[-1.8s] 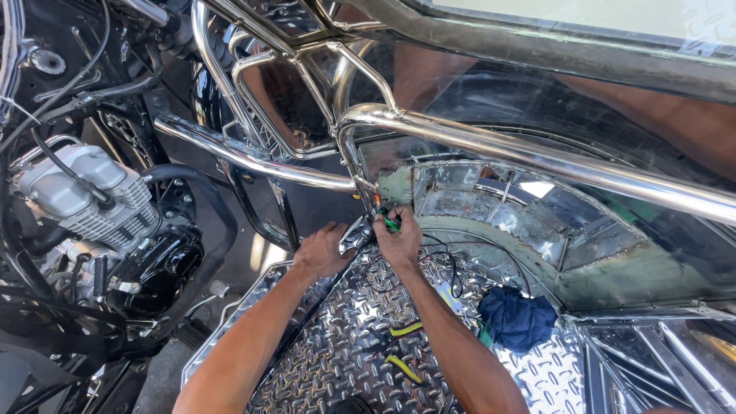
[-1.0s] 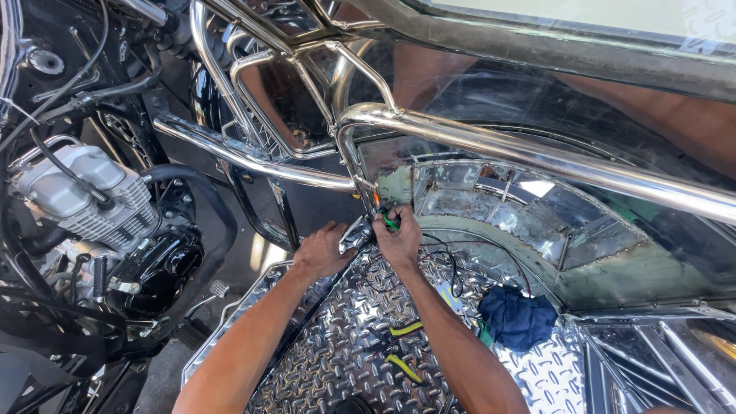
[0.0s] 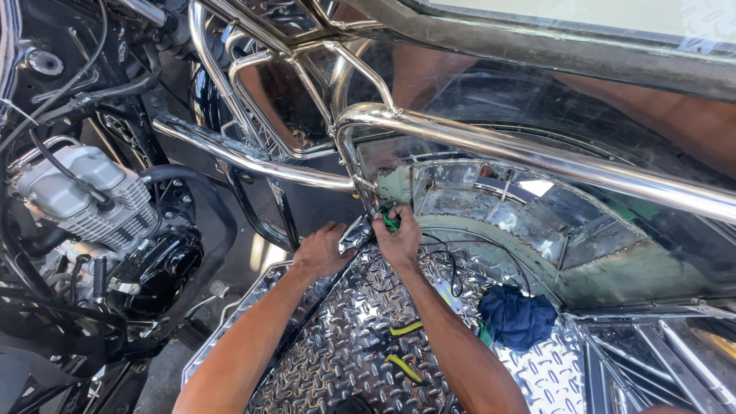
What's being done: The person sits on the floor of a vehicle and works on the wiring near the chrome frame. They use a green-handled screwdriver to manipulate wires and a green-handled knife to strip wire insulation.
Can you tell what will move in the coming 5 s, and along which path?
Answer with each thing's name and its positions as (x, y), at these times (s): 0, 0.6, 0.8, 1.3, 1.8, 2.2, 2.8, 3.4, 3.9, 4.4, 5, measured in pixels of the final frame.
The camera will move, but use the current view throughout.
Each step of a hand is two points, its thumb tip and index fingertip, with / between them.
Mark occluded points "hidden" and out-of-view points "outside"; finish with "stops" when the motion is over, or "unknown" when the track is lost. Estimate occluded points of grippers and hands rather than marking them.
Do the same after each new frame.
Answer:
green lighter: (391, 223) (389, 235) (408, 253) (448, 242) (406, 215) (402, 211) (400, 209) (398, 199) (402, 193) (401, 191) (423, 213)
red and black wire with black sleeve: (446, 251) (446, 251) (446, 251) (429, 242) (402, 257) (397, 257) (394, 255) (391, 246) (389, 247) (388, 244) (395, 229)
left hand: (353, 253)/(345, 236) (354, 252)/(346, 235) (355, 253)/(347, 233) (355, 251)/(348, 228) (353, 252)/(347, 230) (353, 252)/(346, 230) (353, 254)/(346, 230) (383, 213)/(369, 207) (377, 205)/(367, 214) (375, 209)/(366, 215) (374, 210)/(365, 212)
right hand: (378, 212)/(389, 216) (362, 231)/(388, 226) (393, 238)/(398, 234) (428, 246)/(436, 243) (384, 215)/(383, 206) (389, 217)/(384, 211) (377, 208)/(375, 202) (374, 199)/(373, 197) (378, 204)/(377, 199) (375, 203)/(375, 195) (392, 201)/(406, 207)

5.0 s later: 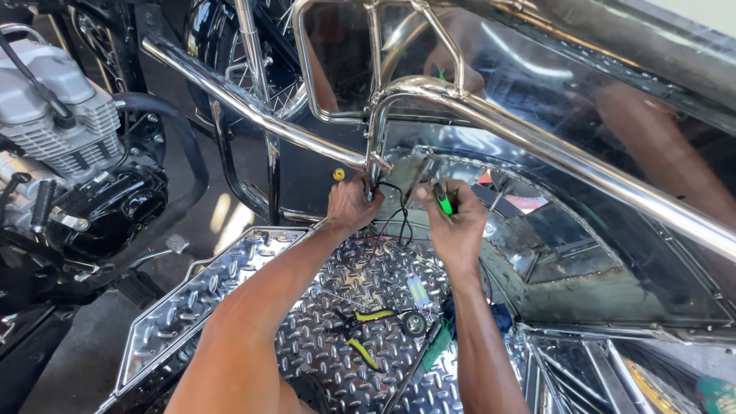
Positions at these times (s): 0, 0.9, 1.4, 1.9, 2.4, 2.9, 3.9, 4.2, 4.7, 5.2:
green lighter: (444, 202) (409, 202) (408, 197) (412, 194) stops
red and black wire with black sleeve: (397, 215) (379, 224) (380, 225) (382, 227) stops
right hand: (416, 184)/(427, 194) (393, 213)/(400, 192) (395, 211)/(400, 187) (396, 208)/(404, 182) stops

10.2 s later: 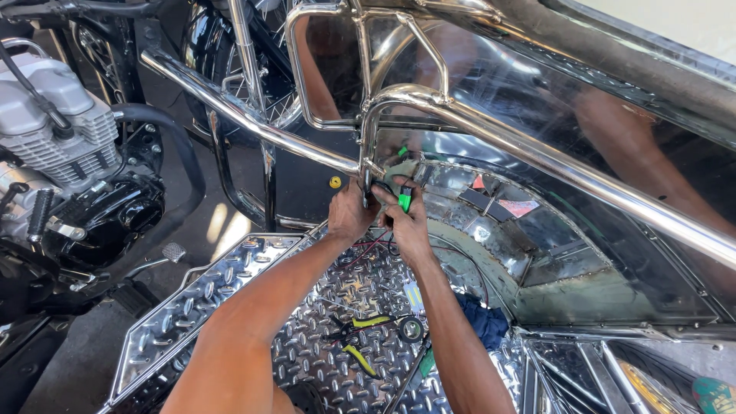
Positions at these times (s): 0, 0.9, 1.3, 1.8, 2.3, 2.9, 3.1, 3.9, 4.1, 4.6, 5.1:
green lighter: (405, 201) (403, 202) (402, 202) (403, 201) (403, 200) (404, 199) (405, 201) (454, 253) (439, 284) (430, 300) (435, 301)
red and black wire with black sleeve: (378, 238) (376, 239) (376, 239) (376, 239) (376, 238) (378, 240) (378, 241) (403, 233) (407, 232) stops
left hand: (370, 200)/(363, 188) (375, 198)/(362, 192) (376, 196)/(363, 190) (371, 197)/(358, 194) (376, 200)/(359, 192) (373, 199)/(363, 190) (377, 193)/(364, 192) (380, 192)/(365, 201) (380, 192)/(366, 201) (384, 195)/(370, 203) (391, 203)/(370, 200)
right hand: (389, 211)/(396, 182) (388, 214)/(395, 182) (389, 215)/(394, 181) (391, 215)/(396, 178) (390, 213)/(396, 178) (391, 213)/(396, 178) (390, 214)/(396, 178) (440, 249)/(436, 246) (429, 277)/(424, 282) (419, 298)/(417, 298) (426, 299)/(424, 298)

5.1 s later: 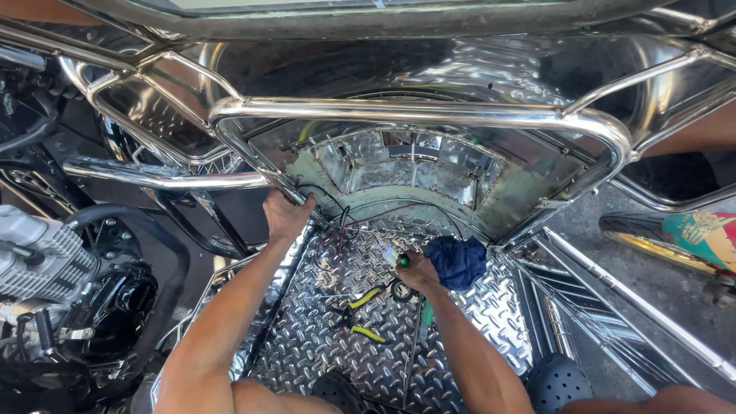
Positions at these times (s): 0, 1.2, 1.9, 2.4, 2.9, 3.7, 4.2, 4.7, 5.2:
green lighter: (404, 261) (347, 209) (303, 194) (290, 183) (314, 190) (323, 210) (329, 284) (322, 284) (367, 248)
red and black wire with black sleeve: (344, 214) (323, 212) (289, 214) (282, 216) (285, 207) (292, 209) (360, 258) (390, 250) (354, 198)
left hand: (311, 197)/(293, 203) (300, 194)/(292, 205) (279, 201)/(280, 208) (259, 186)/(263, 185) (202, 163)/(201, 156) (196, 235)/(203, 245) (264, 316)/(292, 272) (268, 184)/(256, 182) (254, 187)/(257, 162)
right hand: (392, 263)/(394, 262) (328, 207)/(331, 195) (283, 193)/(286, 169) (263, 178)/(264, 170) (294, 187)/(290, 158) (287, 216)/(293, 207) (316, 306)/(305, 283) (308, 296)/(309, 297) (374, 207)/(370, 213)

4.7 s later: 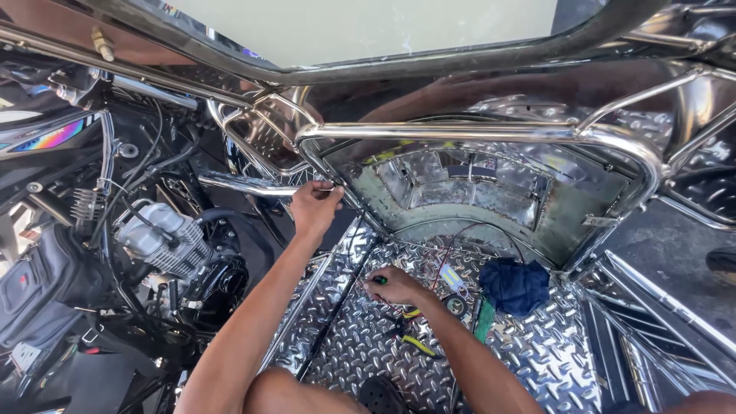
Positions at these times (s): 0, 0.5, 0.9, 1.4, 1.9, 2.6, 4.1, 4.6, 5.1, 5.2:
green lighter: (381, 281) (423, 254) (457, 232) (422, 240) (392, 210) (372, 208) (368, 242) (376, 244) (378, 236) (378, 234)
red and black wire with black sleeve: (443, 255) (410, 207) (435, 202) (401, 204) (378, 217) (391, 184) (408, 267) stops
left hand: (343, 191)/(334, 189) (332, 191)/(336, 172) (327, 184)/(331, 175) (332, 176)/(332, 170) (336, 171)/(334, 167) (338, 170)/(335, 167) unknown
right hand: (368, 289)/(369, 291) (433, 218)/(429, 223) (466, 199)/(459, 198) (426, 210)/(418, 204) (371, 206)/(372, 201) (353, 204)/(351, 186) (346, 218)/(350, 185) (350, 220)/(358, 188) unknown

